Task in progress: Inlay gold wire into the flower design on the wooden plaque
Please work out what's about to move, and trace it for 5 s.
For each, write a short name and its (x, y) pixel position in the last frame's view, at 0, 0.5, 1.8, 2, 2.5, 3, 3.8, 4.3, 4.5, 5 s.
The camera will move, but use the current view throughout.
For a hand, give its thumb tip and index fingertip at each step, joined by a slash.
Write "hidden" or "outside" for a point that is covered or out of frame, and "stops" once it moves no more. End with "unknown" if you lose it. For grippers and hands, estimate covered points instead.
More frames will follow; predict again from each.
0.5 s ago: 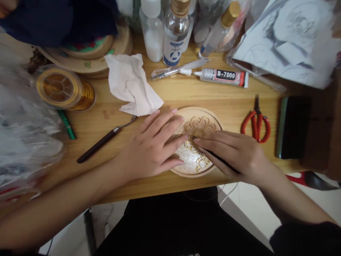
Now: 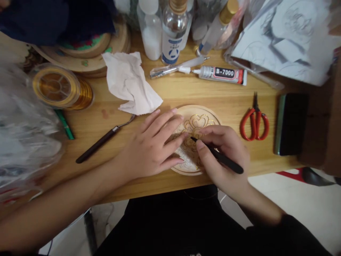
black tweezers: (217, 155) (210, 151) (204, 154) (203, 155) (201, 158) (203, 157) (201, 158) (203, 158) stops
strand of gold wire: hidden hidden hidden hidden hidden hidden (204, 154) (207, 154) (208, 154) (222, 135)
right hand: (199, 144)/(201, 133) (195, 139)/(198, 128) (189, 139)/(190, 146) (189, 140)/(190, 147) (190, 143)/(188, 138) (190, 142)/(192, 130) (191, 144)/(186, 135) (192, 144)/(190, 134) (194, 143)/(190, 138) (193, 144)/(189, 141)

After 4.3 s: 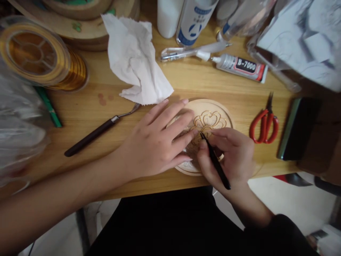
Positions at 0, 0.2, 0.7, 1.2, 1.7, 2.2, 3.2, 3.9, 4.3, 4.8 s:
black tweezers: (216, 161) (217, 160) (217, 162) (247, 164) (227, 141) (225, 141) (224, 141) (242, 155) (236, 151) (234, 148)
strand of gold wire: (221, 156) (222, 157) (241, 136) hidden hidden hidden hidden hidden hidden hidden
left hand: (189, 155)/(193, 133) (189, 154)/(193, 132) (188, 152)/(190, 134) (188, 153)/(193, 133) (188, 154)/(195, 133) (190, 154)/(196, 133) (189, 156)/(198, 130) (187, 159)/(197, 132) (190, 162)/(197, 131) (190, 163)/(197, 131)
right hand: (202, 144)/(204, 132) (204, 142)/(202, 136) (202, 144)/(201, 140) (220, 149)/(230, 140) (222, 131)/(216, 127) (227, 130)/(216, 136) (222, 132)/(214, 130) (225, 141)/(222, 136) (219, 146)/(212, 141) (214, 144)/(211, 141)

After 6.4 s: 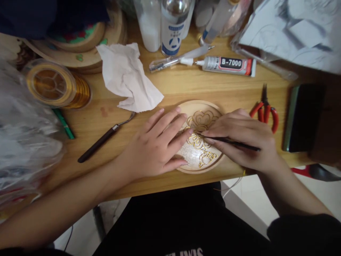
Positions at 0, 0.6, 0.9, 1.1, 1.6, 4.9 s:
black tweezers: (229, 142) (235, 137) (258, 123) (246, 115) (244, 113) (244, 113)
red-handled scissors: (264, 111) (264, 111) (264, 111) (264, 111) (271, 115) hidden
strand of gold wire: (244, 173) (245, 185) (271, 193) (271, 193) (271, 193) hidden
left hand: (187, 160)/(190, 131) (188, 173)/(190, 131) (182, 179)/(189, 131) (183, 177)/(190, 130) (185, 168)/(187, 124) (187, 166)/(187, 122)
right hand: (207, 141)/(205, 138) (210, 138)/(207, 135) (246, 120)/(247, 111) (257, 117)/(241, 110) (261, 121)/(268, 103) unknown

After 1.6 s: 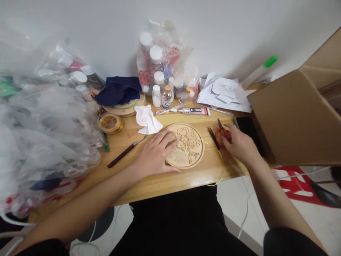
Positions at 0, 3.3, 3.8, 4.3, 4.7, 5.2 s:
red-handled scissors: (224, 132) hidden hidden (189, 135) (188, 138) (189, 143)

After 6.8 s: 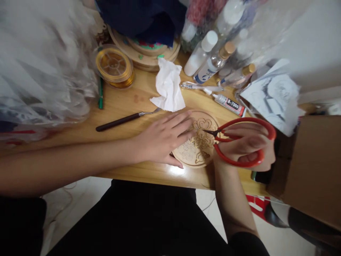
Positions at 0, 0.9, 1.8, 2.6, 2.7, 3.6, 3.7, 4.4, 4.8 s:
black tweezers: (230, 142) (230, 142) (229, 142) (228, 146) (224, 145) (220, 151) (210, 150) (217, 150) (215, 150)
red-handled scissors: (239, 140) (264, 150) hidden (249, 151) stops
right hand: (251, 136)/(208, 128) (263, 155)/(260, 150) (236, 138)/(234, 138) (229, 132)/(227, 126) (219, 134)/(217, 127) (208, 140)/(209, 131) (206, 141)/(206, 131) (210, 140)/(209, 132) (208, 140)/(207, 133)

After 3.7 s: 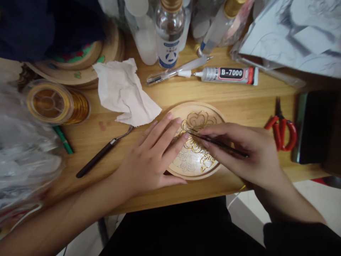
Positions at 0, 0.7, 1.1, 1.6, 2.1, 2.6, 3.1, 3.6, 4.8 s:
black tweezers: (220, 144) (227, 144) (223, 145) (223, 145) (221, 150) (218, 155) (231, 152) (223, 152) (224, 146)
right hand: (205, 146)/(198, 134) (208, 146)/(201, 139) (205, 145)/(198, 140) (206, 146)/(200, 140) (203, 147)/(198, 144) (203, 149)/(197, 146) (207, 147)/(207, 142) (204, 150)/(201, 143) (206, 146)/(201, 143)

